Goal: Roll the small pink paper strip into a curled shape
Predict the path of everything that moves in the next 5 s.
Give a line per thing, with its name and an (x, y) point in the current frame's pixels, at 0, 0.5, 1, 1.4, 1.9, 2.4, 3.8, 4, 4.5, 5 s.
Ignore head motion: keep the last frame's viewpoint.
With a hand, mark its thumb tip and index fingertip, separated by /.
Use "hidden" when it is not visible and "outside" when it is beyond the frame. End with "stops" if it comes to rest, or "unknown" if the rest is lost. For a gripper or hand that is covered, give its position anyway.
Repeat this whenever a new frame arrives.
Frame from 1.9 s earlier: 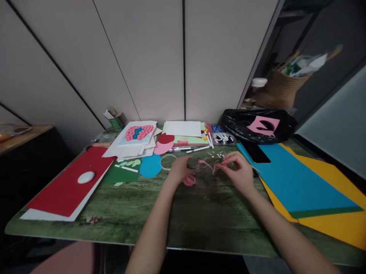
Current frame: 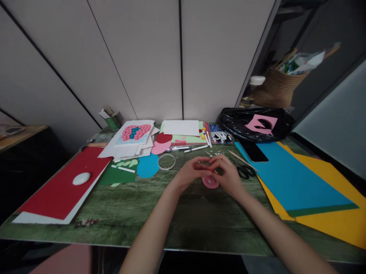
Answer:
pink spiral paper strip: (210, 181) (208, 180) (196, 119) (213, 140) (202, 136) (197, 137) (203, 148) (204, 156) (206, 138) (193, 143)
left hand: (213, 175)/(212, 161) (208, 168)/(206, 157) (197, 114)/(192, 102) (208, 124)/(204, 110) (211, 120)/(205, 110) (207, 119)/(201, 109) (199, 143)/(203, 119) (198, 150)/(204, 124) (210, 121)/(208, 108) (205, 133)/(203, 110)
right hand: (209, 170)/(211, 171) (206, 167)/(203, 164) (192, 115)/(185, 113) (204, 119)/(208, 121) (206, 119)/(208, 121) (206, 120)/(202, 117) (201, 136)/(193, 134) (198, 144)/(193, 142) (209, 118)/(210, 121) (202, 128)/(199, 128)

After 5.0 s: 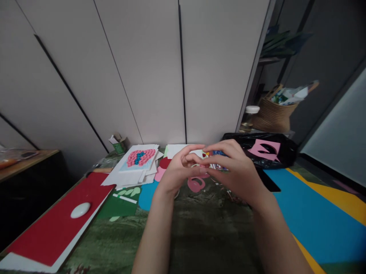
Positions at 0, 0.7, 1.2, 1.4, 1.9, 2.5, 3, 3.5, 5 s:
pink spiral paper strip: (197, 181) (203, 175) (199, 176) (196, 173) (202, 193) (211, 187) (200, 177) (205, 172) (205, 181)
left hand: (208, 172)/(205, 148) (210, 164)/(205, 145) (202, 158)/(197, 142) (201, 161)/(197, 142) (204, 168)/(201, 146) (213, 164)/(205, 143) (207, 165)/(201, 144) (206, 165)/(203, 146) (211, 174)/(208, 149)
right hand: (205, 165)/(202, 166) (208, 157)/(208, 161) (205, 156)/(200, 155) (204, 159)/(196, 156) (203, 167)/(199, 168) (206, 159)/(212, 162) (205, 163)/(204, 164) (205, 163)/(192, 159) (205, 169)/(196, 167)

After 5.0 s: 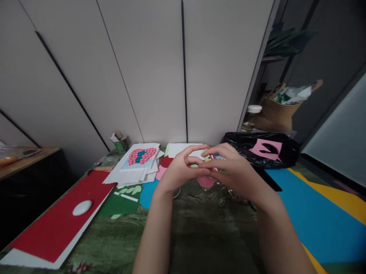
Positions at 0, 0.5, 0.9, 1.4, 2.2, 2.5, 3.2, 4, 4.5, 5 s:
pink spiral paper strip: (206, 180) (210, 165) (200, 172) (202, 178) (206, 169) (203, 170) (209, 159) (204, 168) (202, 172) (217, 158)
left hand: (212, 173)/(209, 148) (213, 157)/(207, 143) (207, 157)/(201, 141) (206, 162)/(204, 145) (211, 160)/(204, 145) (210, 162)/(204, 145) (214, 165)/(207, 144) (209, 162)/(203, 144) (210, 162)/(204, 144) (215, 159)/(209, 145)
right hand: (206, 168)/(197, 167) (208, 153)/(211, 158) (205, 157)/(203, 154) (204, 162)/(196, 158) (204, 156)/(207, 157) (206, 159)/(205, 158) (209, 156)/(208, 156) (206, 160)/(204, 159) (207, 160)/(201, 159) (208, 155)/(212, 158)

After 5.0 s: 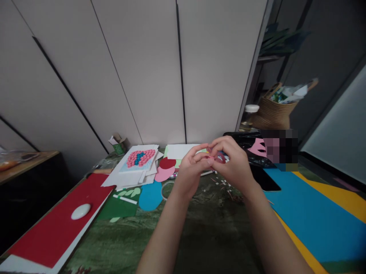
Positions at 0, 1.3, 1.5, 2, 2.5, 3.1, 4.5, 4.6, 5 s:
pink spiral paper strip: (217, 158) (215, 155) (215, 158) (209, 167) (206, 173) (211, 157) (208, 154) (206, 154) (206, 176)
left hand: (216, 159)/(209, 146) (212, 157)/(206, 143) (215, 160)/(208, 144) (209, 162)/(201, 141) (213, 172)/(209, 148) (209, 156)/(203, 142) (205, 154)/(199, 143) (204, 155)/(198, 142) (208, 175)/(206, 150)
right hand: (208, 155)/(212, 158) (210, 154)/(207, 155) (208, 155)/(210, 158) (208, 159)/(200, 157) (209, 166)/(201, 169) (208, 156)/(204, 156) (203, 153)/(203, 154) (203, 154)/(201, 153) (205, 171)/(200, 172)

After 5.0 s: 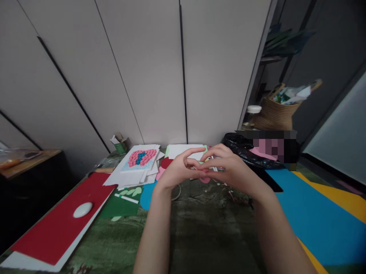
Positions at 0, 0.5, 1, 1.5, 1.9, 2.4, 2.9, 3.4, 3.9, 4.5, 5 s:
pink spiral paper strip: (205, 177) (215, 158) (211, 157) (205, 168) (210, 171) (214, 160) (208, 164) (212, 165) (215, 158) (208, 165) (216, 157)
left hand: (207, 176)/(206, 150) (209, 158)/(204, 144) (208, 157)/(202, 144) (206, 166)/(204, 147) (210, 175)/(211, 152) (208, 158)/(204, 147) (205, 165)/(204, 147) (211, 167)/(208, 148) (209, 157)/(204, 144) (209, 167)/(208, 149) (213, 158)/(208, 145)
right hand: (204, 172)/(200, 173) (206, 156)/(208, 158) (205, 156)/(206, 157) (204, 165)/(196, 163) (207, 172)/(204, 174) (205, 156)/(207, 158) (203, 164)/(199, 163) (206, 165)/(205, 166) (207, 156)/(207, 157) (205, 167)/(198, 166) (210, 156)/(208, 158)

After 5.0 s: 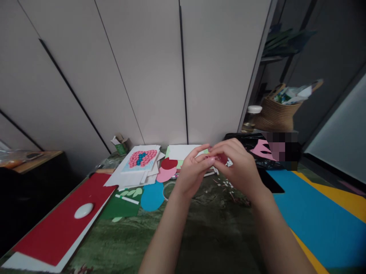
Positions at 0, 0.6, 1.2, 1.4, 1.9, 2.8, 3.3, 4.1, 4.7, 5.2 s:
pink spiral paper strip: (218, 158) (210, 165) (219, 158) (218, 158) (212, 169) (216, 159) (215, 176) (214, 162) (213, 166) (217, 159)
left hand: (215, 159)/(210, 145) (211, 168)/(209, 150) (215, 159)/(210, 146) (212, 157)/(206, 145) (214, 172)/(212, 152) (212, 159)/(207, 147) (217, 181)/(216, 157) (213, 162)/(207, 147) (214, 168)/(211, 149) (212, 158)/(205, 144)
right hand: (213, 157)/(210, 158) (209, 166)/(203, 164) (212, 155)/(212, 159) (211, 156)/(210, 156) (210, 171)/(201, 169) (211, 157)/(209, 158) (214, 178)/(212, 183) (211, 162)/(207, 159) (211, 165)/(205, 168) (211, 158)/(208, 158)

